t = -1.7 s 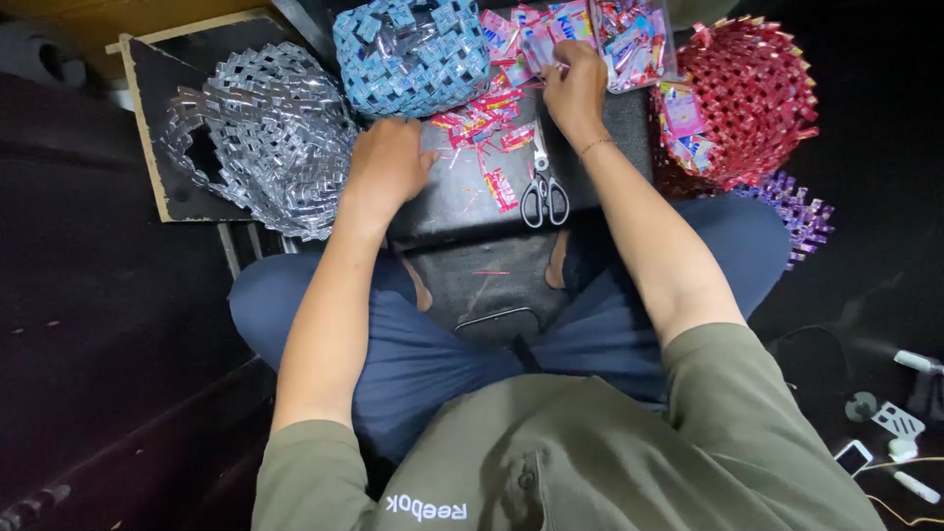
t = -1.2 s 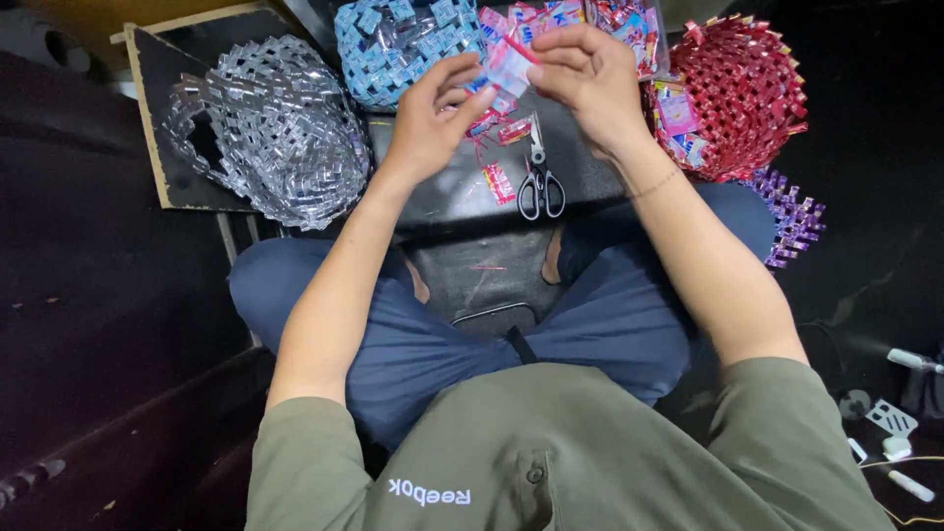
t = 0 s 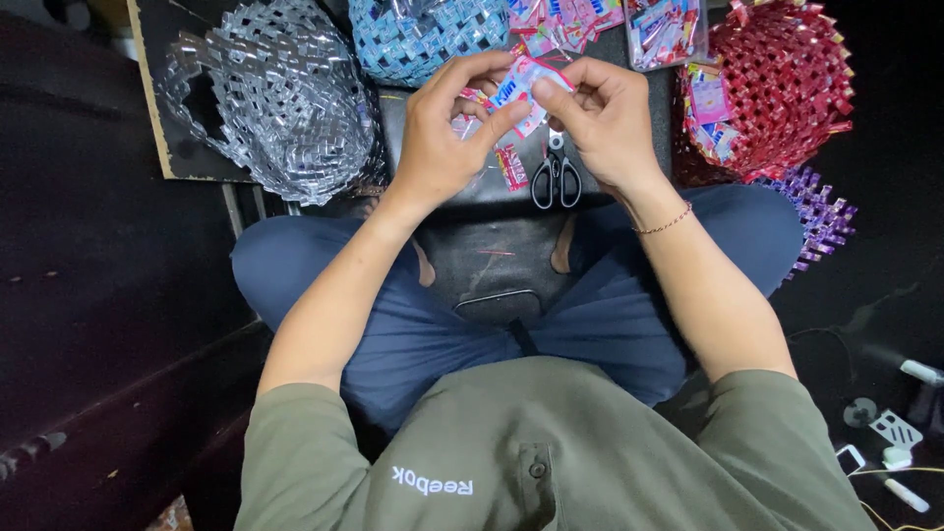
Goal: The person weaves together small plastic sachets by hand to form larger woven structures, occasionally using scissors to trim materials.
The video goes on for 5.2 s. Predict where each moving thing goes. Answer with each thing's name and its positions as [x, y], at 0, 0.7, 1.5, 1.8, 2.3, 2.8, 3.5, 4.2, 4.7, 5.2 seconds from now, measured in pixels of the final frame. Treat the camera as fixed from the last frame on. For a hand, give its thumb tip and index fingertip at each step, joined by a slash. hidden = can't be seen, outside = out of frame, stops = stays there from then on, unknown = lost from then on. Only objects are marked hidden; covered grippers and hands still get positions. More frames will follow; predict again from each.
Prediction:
pink Klin detergent sachet with silver lining: [525, 93] [521, 82] [529, 92] [528, 97] [527, 105] [527, 97] [521, 93] [533, 57] stops
left hand: [526, 108]/[511, 62] [514, 113]/[512, 61] [535, 128]/[516, 62] [517, 106]/[511, 62] [520, 114]/[510, 65] [546, 152]/[518, 65] [511, 131]/[520, 67] [511, 68]/[508, 26] [498, 50]/[528, 10] [504, 62]/[532, 20]
right hand: [535, 84]/[551, 100] [519, 107]/[540, 71] [549, 94]/[538, 69] [550, 89]/[541, 77] [546, 85]/[535, 75] [546, 84]/[552, 78] [545, 106]/[529, 59] [559, 69]/[557, 23] [551, 48]/[546, 18] [551, 61]/[540, 34]

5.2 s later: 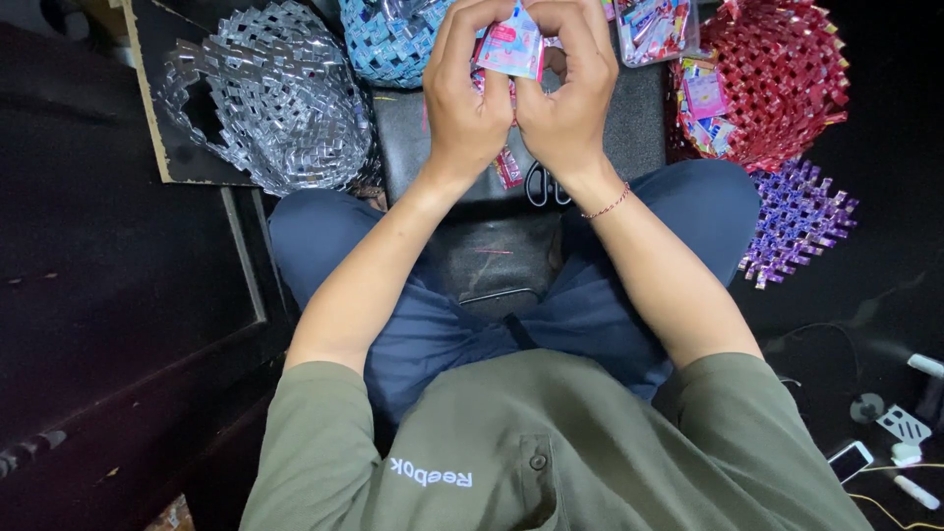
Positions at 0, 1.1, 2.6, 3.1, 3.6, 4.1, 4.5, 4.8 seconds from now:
pink Klin detergent sachet with silver lining: [512, 44] [529, 49] [544, 54] [535, 52] [541, 27] [551, 43] [552, 40] [545, 35]
left hand: [486, 58]/[510, 15] [509, 63]/[524, 23] [531, 63]/[534, 48] [525, 50]/[539, 28] [530, 36]/outside [545, 38]/[546, 18] [539, 52]/[542, 15] [530, 45]/[531, 8]
right hand: [532, 55]/[518, 28] [544, 54]/[535, 40] [563, 51]/[540, 11] [553, 72]/[549, 15] [560, 45]/[564, 10] [546, 48]/[558, 34] [562, 39]/[572, 10] [567, 43]/[562, 8]

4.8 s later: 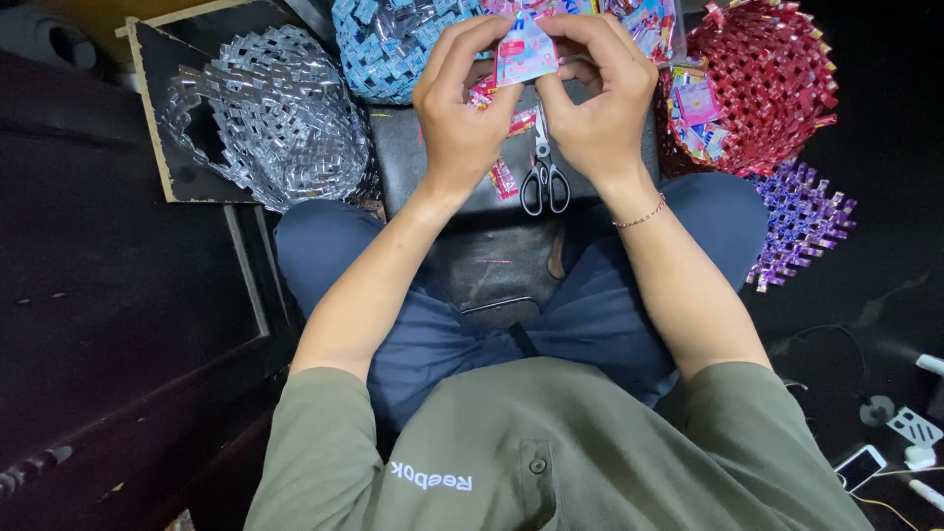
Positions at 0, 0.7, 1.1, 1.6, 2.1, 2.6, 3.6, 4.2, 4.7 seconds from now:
pink Klin detergent sachet with silver lining: [525, 52] [534, 60] [545, 50] [545, 61] [537, 68] [524, 60] [527, 55] [518, 69] [535, 50]
left hand: [512, 61]/[510, 27] [522, 77]/[512, 54] [523, 60]/[533, 39] [523, 65]/[530, 47] [518, 72]/[540, 55] [505, 48]/[511, 60] [516, 59]/[517, 39] [498, 69]/[497, 69] [518, 51]/[505, 36]
right hand: [548, 59]/[540, 27] [536, 64]/[532, 61] [541, 62]/[540, 51] [566, 41]/[521, 37] [556, 35]/[508, 52] [519, 77]/[529, 75] [536, 54]/[540, 54] [533, 75]/[524, 57] [551, 57]/[551, 45]

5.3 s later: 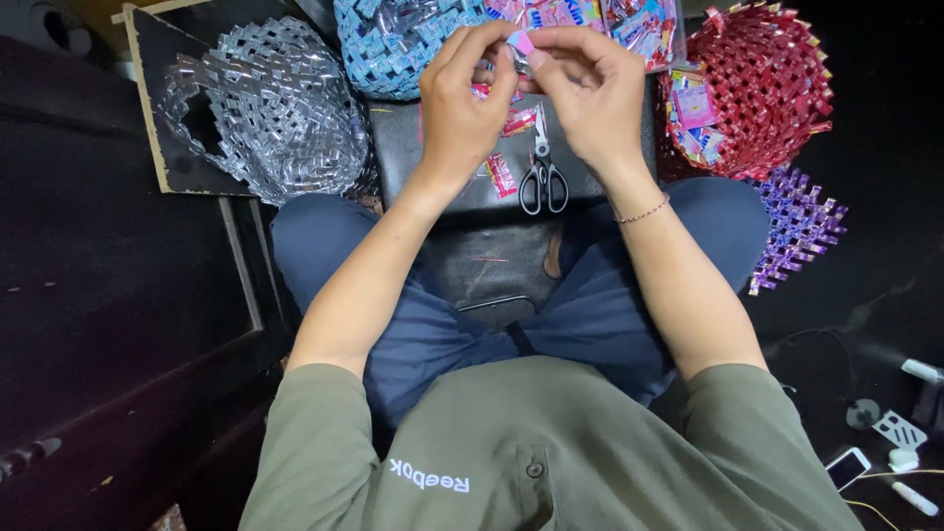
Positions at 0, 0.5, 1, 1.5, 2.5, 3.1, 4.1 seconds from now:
pink Klin detergent sachet with silver lining: [522, 52] [531, 63] [537, 66] [539, 65] [551, 70] [561, 56] [535, 48]
left hand: [504, 51]/[518, 31] [518, 51]/[525, 55] [524, 53]/[529, 49] [527, 54]/[535, 49] [535, 64]/[539, 71] [549, 81]/[551, 39] [525, 52]/[532, 36]
right hand: [533, 55]/[528, 41] [549, 62]/[539, 56] [539, 72]/[535, 55] [545, 74]/[541, 61] [553, 88]/[560, 67] [560, 73]/[569, 49] [542, 47]/[546, 59]

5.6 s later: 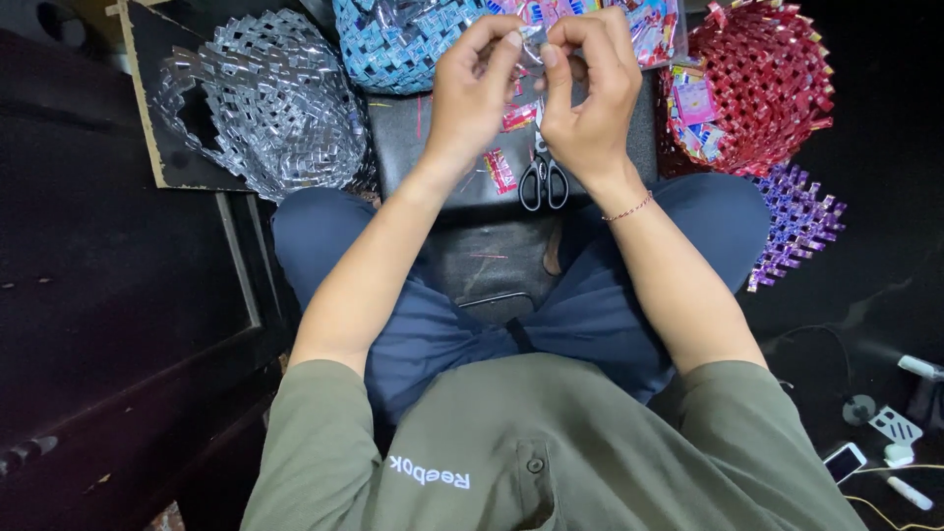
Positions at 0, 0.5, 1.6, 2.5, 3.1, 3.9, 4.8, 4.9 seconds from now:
pink Klin detergent sachet with silver lining: [533, 43] [519, 56] [537, 32] [515, 38] [521, 51] [518, 61] [506, 50] [511, 47]
left hand: [518, 37]/[528, 36] [517, 41]/[522, 59] [522, 41]/[521, 52] [498, 24]/[506, 44] [511, 33]/[506, 61] [513, 34]/[511, 70] [499, 25]/[497, 35] [505, 25]/[505, 40]
right hand: [553, 42]/[549, 50] [538, 58]/[529, 46] [547, 37]/[549, 51] [540, 42]/[538, 54] [537, 50]/[542, 65] [538, 52]/[539, 63] [510, 63]/[514, 66] [519, 60]/[521, 68]

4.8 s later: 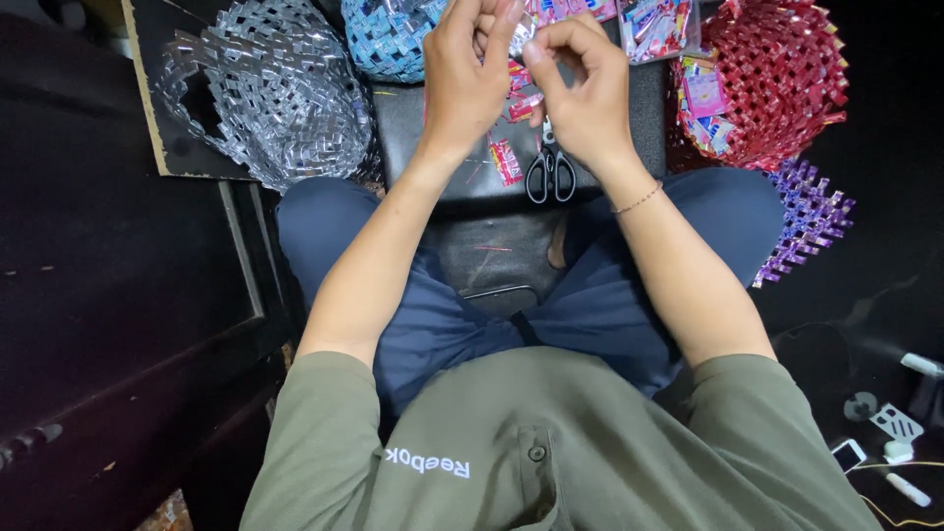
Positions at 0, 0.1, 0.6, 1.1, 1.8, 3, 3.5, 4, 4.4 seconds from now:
pink Klin detergent sachet with silver lining: [521, 35] [525, 32] [521, 27] [514, 24] [558, 8] [556, 3] [553, 6] [551, 19] [544, 62]
left hand: [514, 9]/[512, 19] [520, 8]/[520, 25] [505, 2]/[503, 12] [496, 1]/[506, 12] [533, 15]/outside [541, 23]/[534, 33] [530, 14]/[528, 21] [530, 20]/outside [541, 27]/[542, 46]
right hand: [524, 49]/[528, 52] [534, 45]/[536, 54] [513, 55]/[525, 46] [529, 36]/[528, 39] [580, 12]/[578, 27] [560, 22]/[565, 23] [573, 27]/[569, 12] [561, 30]/[572, 27] [560, 33]/[550, 13]

